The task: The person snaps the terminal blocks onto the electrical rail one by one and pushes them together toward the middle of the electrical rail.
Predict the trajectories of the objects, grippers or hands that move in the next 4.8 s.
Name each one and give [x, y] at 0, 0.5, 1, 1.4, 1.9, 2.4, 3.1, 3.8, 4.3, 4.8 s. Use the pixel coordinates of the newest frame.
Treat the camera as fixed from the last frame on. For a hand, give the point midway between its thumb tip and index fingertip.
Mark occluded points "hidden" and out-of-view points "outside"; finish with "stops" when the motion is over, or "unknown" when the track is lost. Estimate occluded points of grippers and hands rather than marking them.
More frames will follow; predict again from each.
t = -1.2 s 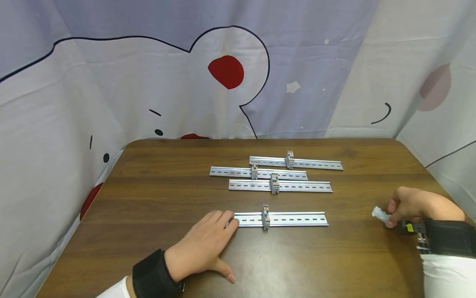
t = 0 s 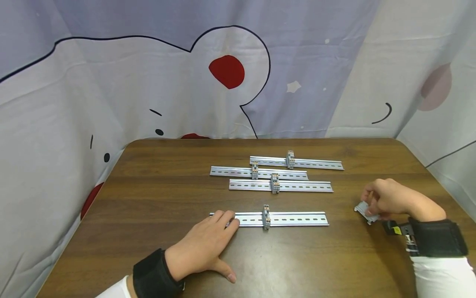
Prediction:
grey terminal block: [366, 213] [338, 213] [330, 217] [327, 217] [327, 217] [326, 218] [325, 216] [325, 217] [323, 216] [308, 216]
right hand: [361, 209] [333, 207] [324, 210] [324, 209] [324, 208] [323, 207] [319, 210] [322, 214] [321, 213] [307, 213]

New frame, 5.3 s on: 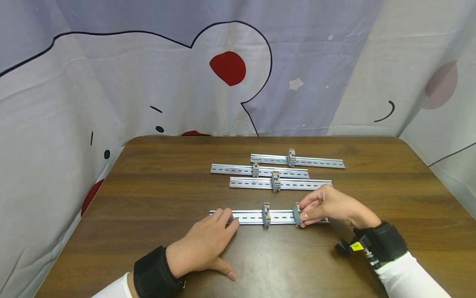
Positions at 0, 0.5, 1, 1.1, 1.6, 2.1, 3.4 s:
grey terminal block: [297, 214] [286, 214] [277, 214] [275, 215] [268, 215] [267, 214] [237, 195]
grey terminal block: [266, 215] [266, 215] [266, 215] [266, 215] [263, 215] [262, 214] [233, 195]
right hand: [296, 212] [286, 211] [276, 212] [274, 212] [267, 212] [267, 211] unknown

